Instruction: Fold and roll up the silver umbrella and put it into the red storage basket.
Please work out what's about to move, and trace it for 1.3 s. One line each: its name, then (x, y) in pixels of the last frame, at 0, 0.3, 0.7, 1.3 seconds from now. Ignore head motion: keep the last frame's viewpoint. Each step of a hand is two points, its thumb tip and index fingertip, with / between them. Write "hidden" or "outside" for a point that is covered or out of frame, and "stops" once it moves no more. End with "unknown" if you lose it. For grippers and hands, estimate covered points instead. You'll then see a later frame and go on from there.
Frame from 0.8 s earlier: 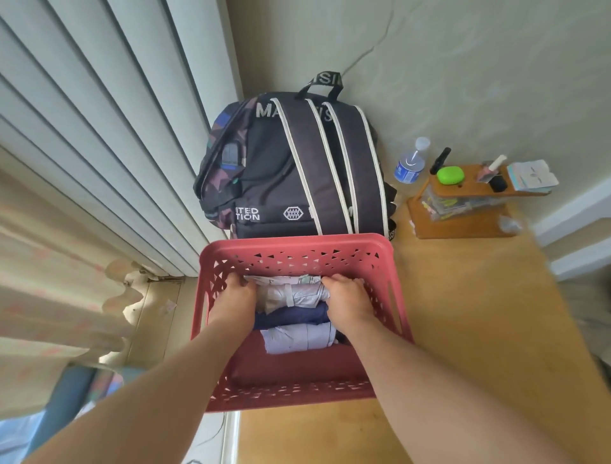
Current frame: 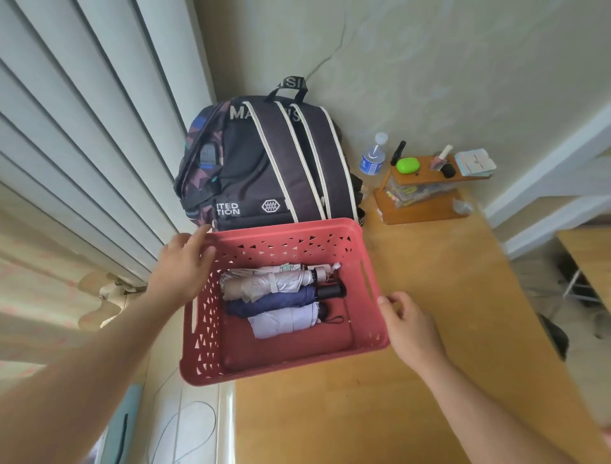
red storage basket: (284, 302) (282, 302) (285, 299) (477, 286)
silver folded umbrella: (275, 284) (275, 284) (277, 287) (449, 276)
left hand: (211, 248)/(206, 228) (214, 241)/(193, 245) (195, 313)/(192, 325) (399, 278)/(388, 294)
right hand: (382, 296)/(383, 302) (374, 311)/(378, 303) (377, 290)/(379, 303) (577, 287)/(580, 310)

